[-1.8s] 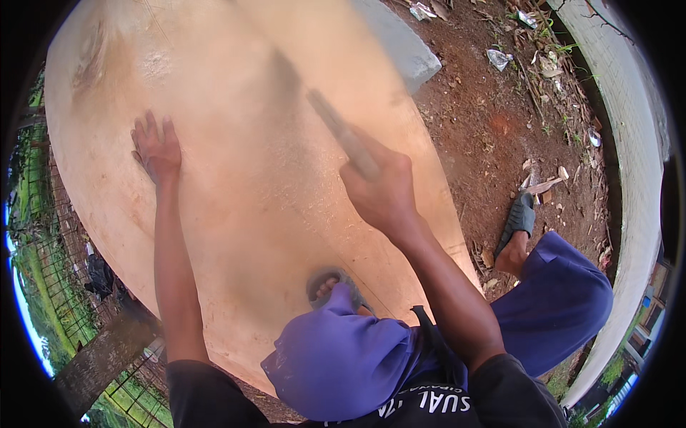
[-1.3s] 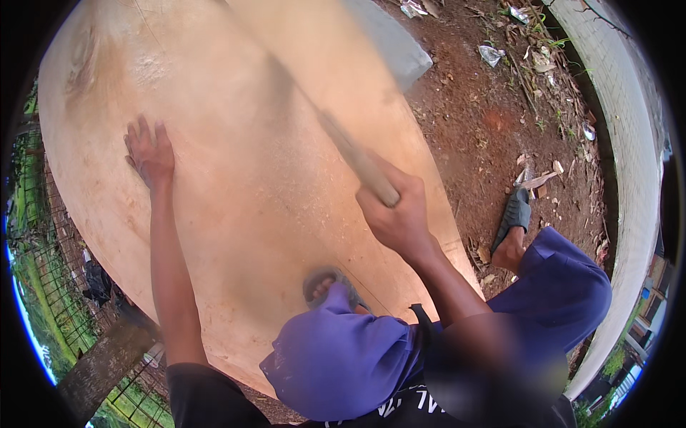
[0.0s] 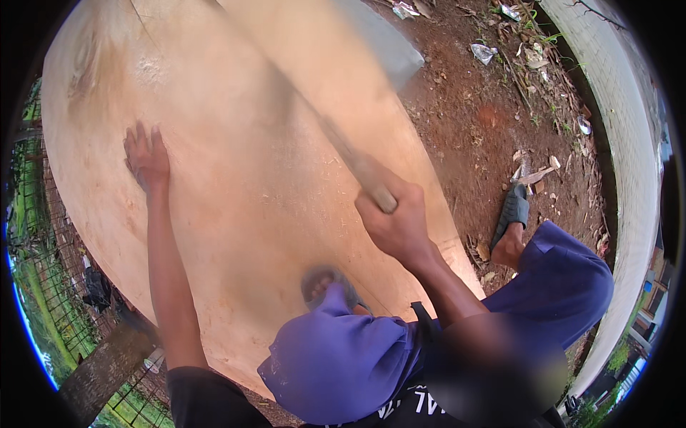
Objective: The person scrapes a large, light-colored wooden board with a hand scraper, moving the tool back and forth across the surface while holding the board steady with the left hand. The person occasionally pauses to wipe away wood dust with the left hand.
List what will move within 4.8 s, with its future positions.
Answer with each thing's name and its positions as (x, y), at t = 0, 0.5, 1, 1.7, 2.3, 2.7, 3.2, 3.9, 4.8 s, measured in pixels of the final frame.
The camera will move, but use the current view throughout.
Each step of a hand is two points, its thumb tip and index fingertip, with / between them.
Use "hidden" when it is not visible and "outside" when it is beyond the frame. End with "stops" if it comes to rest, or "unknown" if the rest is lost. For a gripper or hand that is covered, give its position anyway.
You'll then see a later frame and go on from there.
hand saw with wooden handle: (327, 126) (323, 112) (323, 102) (318, 91) (250, 169) (167, 53) (163, 75) (173, 84) (167, 57)
right hand: (362, 196)/(359, 158) (358, 178)/(356, 144) (360, 165)/(357, 130) (372, 214)/(373, 153) (300, 243)/(291, 201) (193, 89)/(199, 66) (182, 115)/(189, 87) (202, 129)/(204, 106) (175, 83)/(181, 66)

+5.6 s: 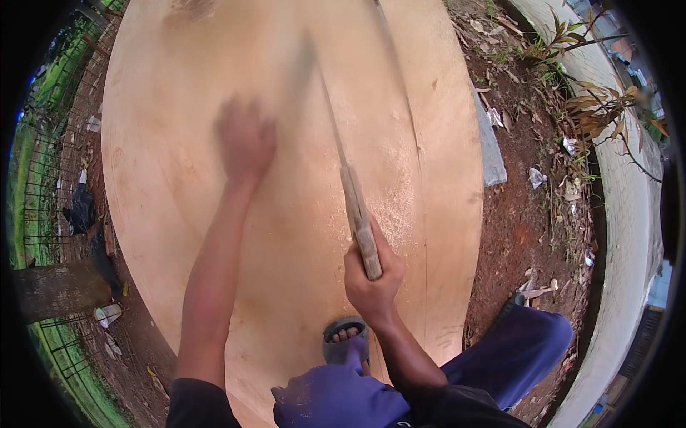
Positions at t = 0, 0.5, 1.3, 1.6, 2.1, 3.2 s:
hand saw with wooden handle: (346, 167) (356, 173) (333, 46) (359, 201) (361, 198) (370, 199)
right hand: (347, 227)/(361, 189) (360, 255)/(375, 217) (334, 72)/(337, 71) (361, 258)/(374, 220) stops

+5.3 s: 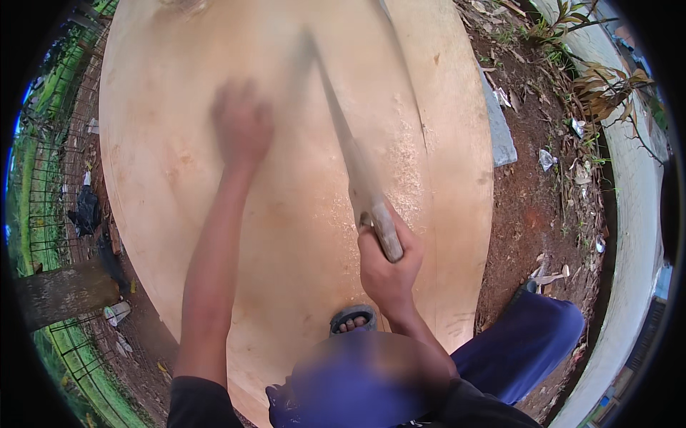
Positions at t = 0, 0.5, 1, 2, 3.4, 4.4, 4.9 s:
hand saw with wooden handle: (352, 148) (359, 154) (365, 164) (367, 189) (332, 118) (334, 118) (327, 94)
right hand: (359, 223)/(367, 179) (358, 215)/(369, 178) (362, 229)/(371, 190) (366, 239)/(377, 197) (340, 189)/(348, 156) (342, 191)/(349, 157) (337, 162)/(345, 138)

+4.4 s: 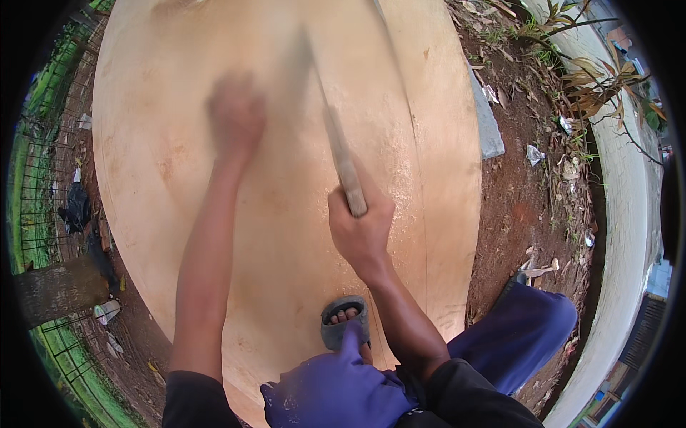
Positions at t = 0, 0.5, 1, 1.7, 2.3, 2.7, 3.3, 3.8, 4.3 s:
hand saw with wooden handle: (330, 112) (325, 88) (330, 78) (363, 184) (329, 94) (363, 194) (349, 146) (335, 115) (341, 115)
right hand: (337, 184)/(344, 152) (333, 155)/(340, 133) (336, 140)/(341, 122) (360, 238)/(374, 198) (342, 159)/(350, 137) (361, 252)/(376, 209) (356, 230)/(370, 188) (346, 186)/(356, 157) (348, 189)/(356, 157)

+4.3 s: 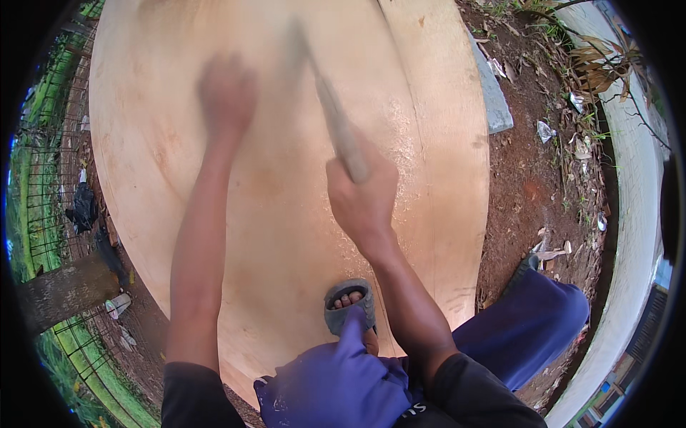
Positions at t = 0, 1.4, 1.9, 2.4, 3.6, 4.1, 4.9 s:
hand saw with wooden handle: (324, 88) (354, 179) (357, 177) (346, 180) (323, 82) (324, 75) (351, 175)
right hand: (336, 165)/(344, 131) (357, 242)/(371, 198) (364, 249)/(377, 207) (354, 247)/(366, 205) (334, 140)/(338, 106) (338, 137)/(338, 105) (359, 245)/(367, 202)

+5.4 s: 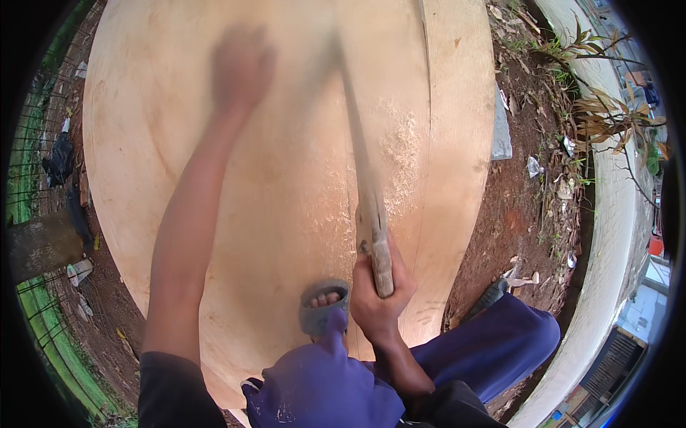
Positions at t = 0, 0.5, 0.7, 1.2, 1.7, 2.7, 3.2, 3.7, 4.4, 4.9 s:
hand saw with wooden handle: (367, 171) (373, 188) (365, 69) (363, 67) (365, 66) (367, 75) (366, 73) (366, 74) (369, 204) (376, 201)
right hand: (361, 240)/(377, 199) (368, 255)/(384, 212) (367, 137)/(367, 112) (364, 132)/(365, 105) (365, 127)/(370, 97) (368, 131)/(365, 108) (365, 133)/(368, 103) (365, 138)/(369, 105) (368, 268)/(382, 230) (369, 269)/(381, 233)

